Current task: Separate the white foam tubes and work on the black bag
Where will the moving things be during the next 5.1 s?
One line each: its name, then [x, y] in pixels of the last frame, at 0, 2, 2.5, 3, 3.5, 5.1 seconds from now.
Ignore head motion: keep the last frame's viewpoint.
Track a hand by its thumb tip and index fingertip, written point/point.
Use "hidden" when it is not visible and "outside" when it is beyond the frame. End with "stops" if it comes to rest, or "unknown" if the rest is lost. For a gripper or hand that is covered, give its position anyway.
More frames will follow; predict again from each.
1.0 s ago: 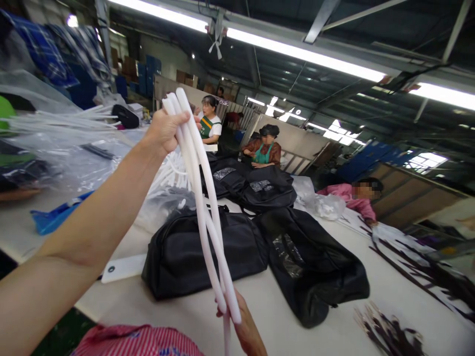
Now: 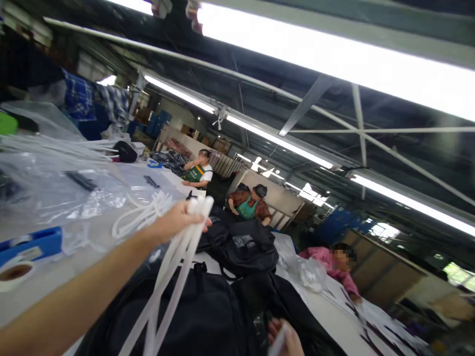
bunch of white foam tubes: [174, 269] [167, 264] [157, 280] [175, 284] [210, 328] hidden
left hand: [207, 218]/[203, 214] [167, 181]/[169, 178] [156, 196]/[160, 192] [213, 253]/[215, 242] [235, 285]/[240, 268] unknown
right hand: [269, 301]/[258, 294] outside unknown

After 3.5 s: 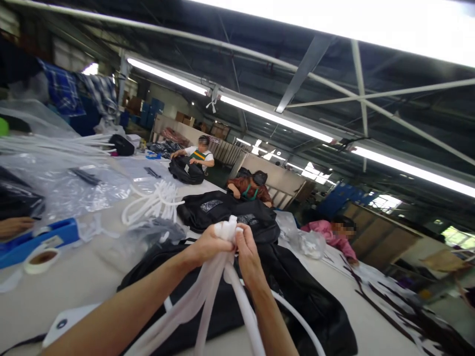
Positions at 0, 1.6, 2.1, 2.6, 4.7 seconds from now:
bunch of white foam tubes: [214, 282] hidden hidden [205, 259] [173, 258]

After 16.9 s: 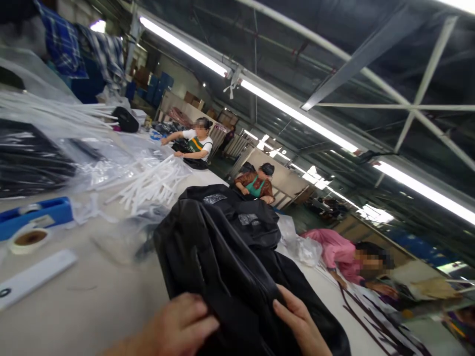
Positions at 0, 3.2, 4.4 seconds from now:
black zippered bag: [219, 282] [157, 333] [149, 344]
left hand: [190, 320]/[213, 301] [160, 322]/[157, 320] outside

